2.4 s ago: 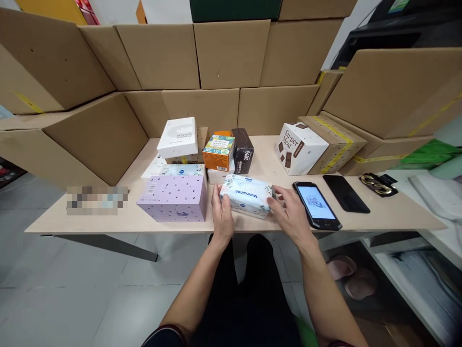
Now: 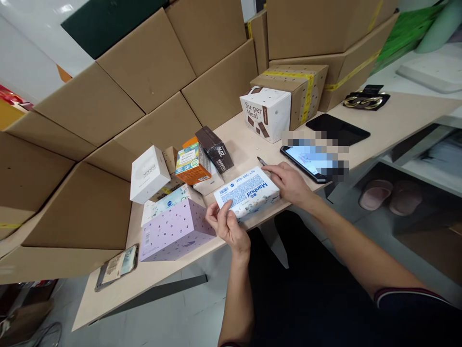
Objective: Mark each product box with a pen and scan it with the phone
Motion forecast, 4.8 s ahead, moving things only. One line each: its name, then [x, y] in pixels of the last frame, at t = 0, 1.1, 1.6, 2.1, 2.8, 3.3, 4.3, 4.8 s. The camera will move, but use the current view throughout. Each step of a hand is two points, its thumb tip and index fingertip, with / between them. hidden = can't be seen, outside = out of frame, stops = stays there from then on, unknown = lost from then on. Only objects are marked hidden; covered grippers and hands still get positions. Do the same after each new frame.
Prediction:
blue and white Manhua tissue pack: [247, 195] [244, 195] [244, 195] [244, 195] [245, 193] [245, 192] [233, 199] [223, 203]
black and clear pen: [265, 167] [276, 163] [278, 159] [276, 159] [272, 175] hidden hidden hidden
black phone in rugged case: [312, 161] [312, 161] [312, 161] [312, 161] [312, 161] [302, 154] [275, 189] [262, 197]
left hand: [228, 211]/[231, 202] [236, 209]/[238, 204] [237, 209]/[239, 204] [236, 209]/[239, 204] [235, 208]/[236, 202] [235, 207]/[232, 199] [256, 218]/[246, 202] [251, 218]/[240, 201]
right hand: [273, 174]/[262, 169] [259, 166]/[260, 169] [257, 165]/[261, 171] [256, 166]/[260, 172] [279, 172]/[262, 168] [287, 171]/[296, 145] [279, 209]/[293, 175] [268, 218]/[276, 188]

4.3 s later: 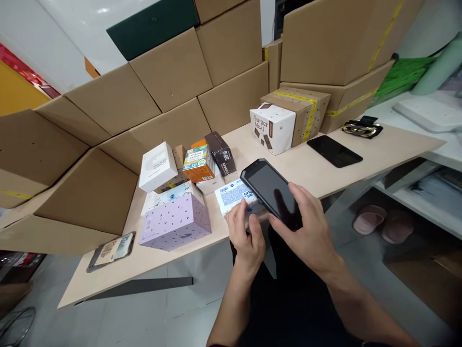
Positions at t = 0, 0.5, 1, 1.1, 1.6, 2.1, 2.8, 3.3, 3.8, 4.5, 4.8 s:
blue and white Manhua tissue pack: [234, 197] [224, 200] [224, 200] [224, 200] [224, 200] [224, 200] [243, 195] [240, 193] [287, 86] [291, 97] [291, 97]
black phone in rugged case: [271, 194] [259, 201] [256, 203] [256, 202] [263, 193] [291, 174] [309, 174] stops
dark brown 20% product box: [220, 153] [220, 153] [220, 153] [220, 153] [220, 153] [220, 153] [220, 153] [220, 153] [220, 153] [219, 151] [240, 146]
left hand: [252, 218]/[244, 201] [247, 217]/[239, 200] [243, 218]/[234, 201] [242, 217]/[233, 200] [231, 219]/[225, 206] [226, 213]/[218, 199] [227, 208]/[217, 196] [223, 214]/[210, 200] [225, 213]/[217, 200] [225, 211]/[220, 200] [226, 211]/[221, 200]
right hand: [273, 212]/[289, 182] [262, 219]/[273, 192] [261, 220]/[269, 192] [261, 220]/[269, 192] [265, 213]/[278, 182] [289, 192]/[304, 166] [275, 191]/[282, 165] [257, 204]/[249, 177] [283, 103]/[306, 74] [218, 156]/[220, 144] [256, 149]/[256, 135]

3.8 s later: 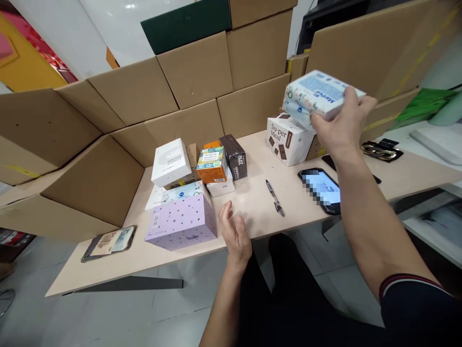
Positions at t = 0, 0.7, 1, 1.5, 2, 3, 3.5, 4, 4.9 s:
blue and white Manhua tissue pack: [319, 97] [321, 109] stops
black and clear pen: [274, 198] [274, 198] [274, 198] hidden hidden hidden [281, 190] [292, 180] [273, 186]
dark brown 20% product box: [234, 156] [234, 154] [257, 151] [252, 202] [253, 201] [256, 202] [257, 199] [257, 199] [252, 201]
left hand: [237, 218]/[230, 204] [238, 216]/[232, 204] [238, 216]/[233, 204] [228, 217]/[218, 202] [229, 222]/[218, 206] [245, 219]/[245, 209] [249, 216]/[252, 208] stops
right hand: [311, 114]/[339, 88] [233, 158]/[236, 147] [276, 157]/[277, 143] [277, 199]/[265, 178] [277, 203]/[272, 179] [280, 196]/[272, 185] [287, 195]/[280, 199] [294, 194]/[285, 193] [255, 186]/[256, 189]

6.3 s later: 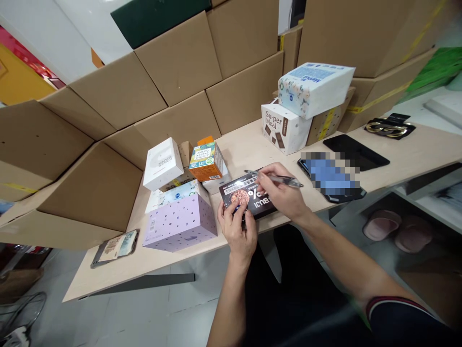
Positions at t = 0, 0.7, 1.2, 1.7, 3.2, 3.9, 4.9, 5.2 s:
black and clear pen: [275, 178] [285, 187] stops
black phone in rugged case: [331, 177] [331, 177] [323, 175] [278, 196] [256, 205] [259, 204] stops
dark brown 20% product box: [249, 198] [255, 193] [256, 194] [246, 200] [257, 188] [259, 186] [262, 185] [263, 185]
left hand: [246, 212]/[249, 203] [250, 211]/[239, 200] [247, 212]/[237, 201] [249, 222]/[238, 205] [243, 223]/[236, 203] stops
right hand: [259, 173]/[260, 177] [298, 184]/[289, 168] [316, 187]/[335, 165] [278, 216]/[293, 190] [259, 223]/[268, 202] [260, 221]/[269, 200] stops

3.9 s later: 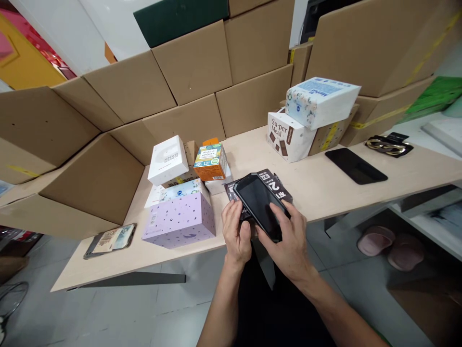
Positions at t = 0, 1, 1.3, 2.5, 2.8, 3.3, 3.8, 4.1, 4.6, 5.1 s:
black phone in rugged case: [262, 205] [264, 205] [266, 205] [327, 190] [335, 193] stops
dark brown 20% product box: [266, 187] [267, 186] [268, 186] [261, 193] [255, 191] [259, 193] [267, 146] stops
orange box with colorful top: [210, 162] [210, 162] [210, 162] [210, 162] [210, 162] [210, 162] [210, 162] [210, 162] [220, 167] [249, 199]
left hand: [245, 223]/[242, 203] [244, 222]/[241, 202] [243, 222]/[241, 202] [253, 215]/[250, 201] [246, 213]/[242, 201] [231, 220]/[217, 204] [236, 218]/[230, 203] [236, 217]/[232, 204] [230, 215]/[221, 202] [235, 211]/[232, 197]
right hand: [260, 224]/[271, 204] [261, 223]/[272, 202] [262, 222]/[274, 203] [308, 202]/[316, 184] [276, 203]/[272, 184] [291, 202]/[274, 183] [275, 150]/[283, 134] [252, 161]/[256, 135] [231, 181]/[221, 142] [257, 210]/[254, 185]

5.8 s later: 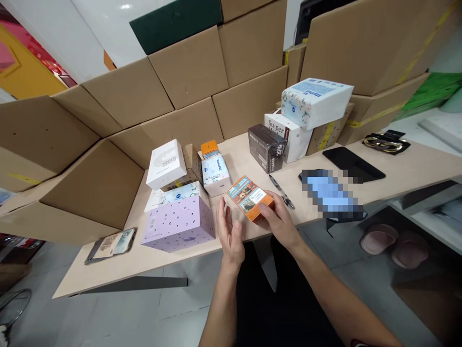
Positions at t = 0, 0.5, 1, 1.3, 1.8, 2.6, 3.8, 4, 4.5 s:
black and clear pen: [282, 192] [282, 192] [282, 192] [282, 192] [278, 184] [264, 179] [261, 179] [262, 179] [287, 185]
left hand: [240, 220]/[224, 200] [258, 221]/[223, 195] [258, 220]/[223, 195] [256, 218]/[229, 193] [253, 217]/[243, 199] [256, 216]/[249, 201] stops
right hand: [260, 203]/[259, 193] [266, 197]/[258, 189] [266, 200]/[262, 197] [276, 194]/[271, 193] [283, 190]/[274, 187] [252, 179]/[252, 179] [253, 181]/[257, 197] [252, 181]/[256, 196] [275, 179]/[271, 175]

